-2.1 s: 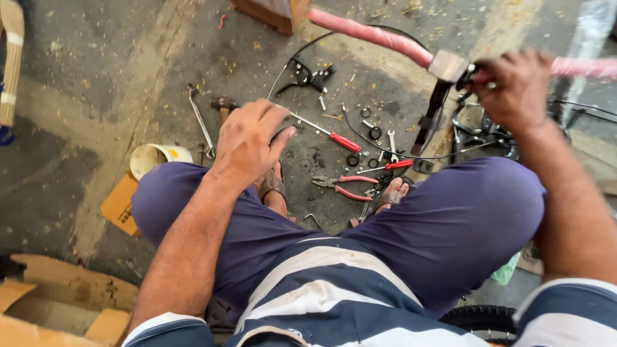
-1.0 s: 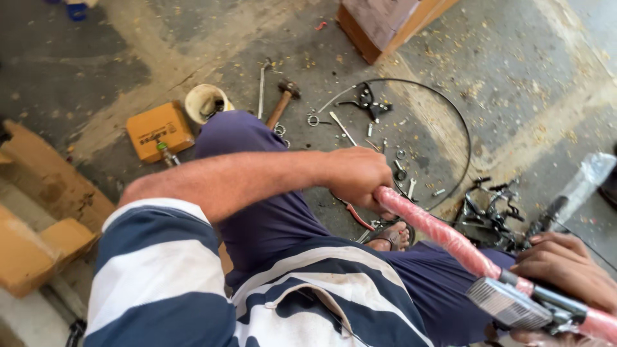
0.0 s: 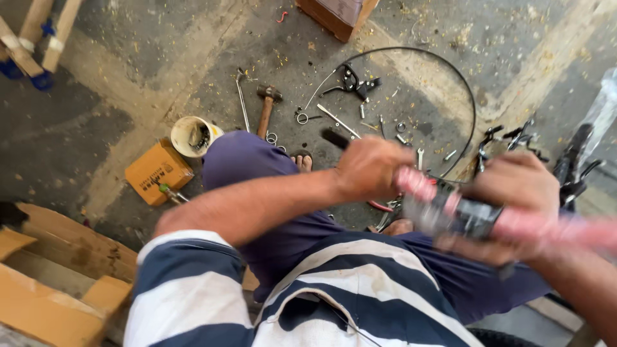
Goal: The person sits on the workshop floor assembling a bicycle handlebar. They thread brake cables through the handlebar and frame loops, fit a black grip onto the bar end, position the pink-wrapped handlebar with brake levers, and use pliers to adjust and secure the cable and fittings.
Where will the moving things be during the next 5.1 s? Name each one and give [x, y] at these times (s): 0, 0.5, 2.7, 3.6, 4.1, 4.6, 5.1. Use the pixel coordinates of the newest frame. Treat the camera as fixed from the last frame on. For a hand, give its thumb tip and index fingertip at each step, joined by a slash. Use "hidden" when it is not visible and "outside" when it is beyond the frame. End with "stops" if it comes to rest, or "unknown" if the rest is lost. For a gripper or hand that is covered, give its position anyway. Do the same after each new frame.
pink-wrapped handlebar with stem: [448, 204] [383, 162] [382, 124] [430, 117] [423, 148] [421, 141] [416, 140]
left hand: [413, 179]/[413, 166] [384, 68]/[385, 44] outside outside outside [608, 53]/[547, 73] [522, 84]/[496, 85]
right hand: [435, 247]/[459, 206] [385, 194]/[384, 162] [412, 125]/[386, 104] [450, 116]/[436, 109] [492, 123]/[430, 96] [478, 96]/[435, 99] [469, 92]/[438, 99]

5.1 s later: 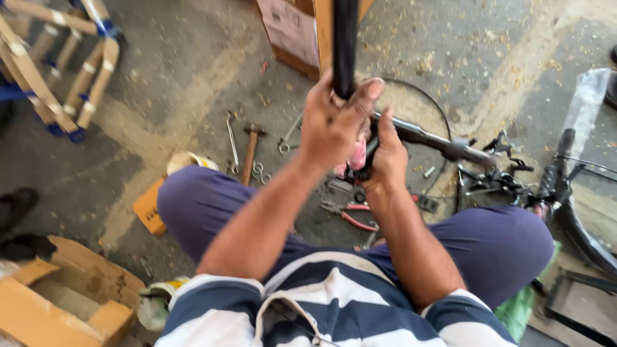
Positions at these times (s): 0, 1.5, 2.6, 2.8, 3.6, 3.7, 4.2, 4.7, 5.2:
pink-wrapped handlebar with stem: [357, 156] [329, 164] [323, 179] stops
black brake lever: [330, 115] [330, 115] [348, 114] [357, 108] [337, 126] [341, 128] [340, 131] [312, 117] [279, 93]
small red-handled screwdriver: [413, 198] [413, 198] [413, 198] [413, 198] [413, 198] [413, 198] [413, 198] [379, 208] [382, 198]
left hand: [370, 91]/[361, 96] [213, 102]/[208, 97] [247, 105]/[245, 98] [276, 112]/[275, 106] [335, 158]/[346, 140] [336, 158]/[347, 141] [345, 149]/[341, 133] [311, 128]/[303, 120] [314, 126]/[301, 117]
right hand: [390, 109]/[369, 118] [338, 184]/[352, 181] [362, 143]/[369, 131] [370, 138]/[377, 128] [359, 153]/[364, 132] [360, 153]/[365, 133] [363, 161]/[376, 129] [384, 196]/[385, 194] [384, 193]/[388, 191]

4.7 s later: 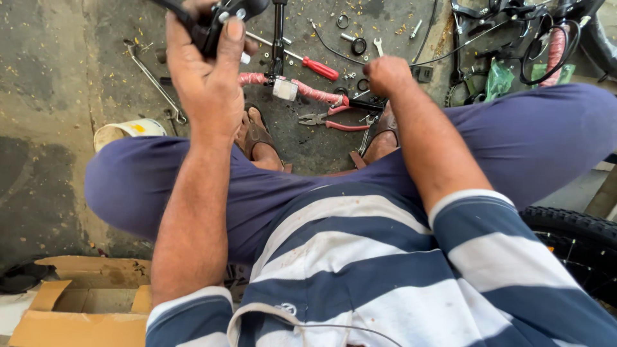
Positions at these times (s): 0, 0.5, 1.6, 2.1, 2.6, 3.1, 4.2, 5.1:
pink-wrapped handlebar with stem: [281, 84] [281, 84] [281, 84] [281, 84] [281, 84] [281, 84] [263, 51] [297, 18]
black brake lever: [214, 21] hidden hidden [112, 82] [205, 74] [247, 79] hidden hidden
small red-handled screwdriver: [364, 93] [366, 81] [299, 68] [312, 79] [315, 81] [353, 66] [368, 72] [368, 72]
left hand: [237, 24]/[218, 13] [241, 17]/[215, 8] [252, 32]/[228, 26] [262, 42]/[240, 34] [268, 47]/[248, 40] [293, 50]/[269, 33] [343, 56]/[338, 50] [320, 36]/[303, 14]
right hand: [366, 75]/[366, 72] [367, 73]/[370, 68] [317, 89]/[310, 61] [327, 87]/[318, 75] [328, 90]/[320, 79] [349, 77]/[349, 56] outside outside

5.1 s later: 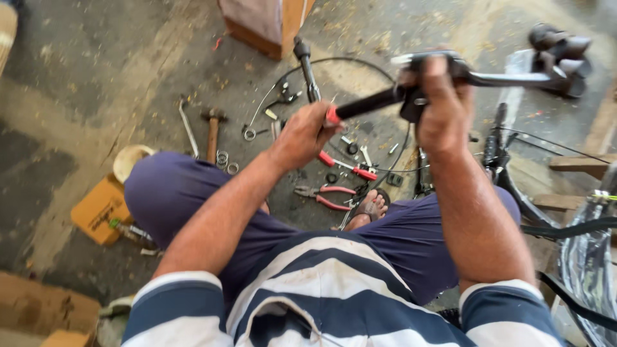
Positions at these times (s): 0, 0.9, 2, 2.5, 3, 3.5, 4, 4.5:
pink-wrapped handlebar with stem: [326, 116] [306, 145] [275, 91] [296, 95] [288, 95] [299, 115] [297, 117] [291, 97]
black brake lever: [448, 72] [381, 147] [290, 50] [302, 50] [331, 39] [362, 86] [339, 105] [329, 95]
red-handled pliers: [323, 195] [323, 195] [323, 195] [316, 184] [394, 101] [377, 103] [420, 100] [334, 150]
left hand: [339, 128]/[333, 113] [341, 164]/[331, 148] [304, 89]/[289, 86] [319, 104]/[305, 66] [311, 94]/[290, 88] [316, 121]/[304, 109] [305, 125]/[295, 107] [297, 105]/[297, 90]
right hand: [434, 62]/[421, 70] [353, 166]/[376, 148] [314, 181]/[319, 165] [318, 202]/[319, 186] [410, 114]/[390, 121] [394, 109]/[372, 126] [394, 129]/[367, 130] [330, 174]/[341, 154]

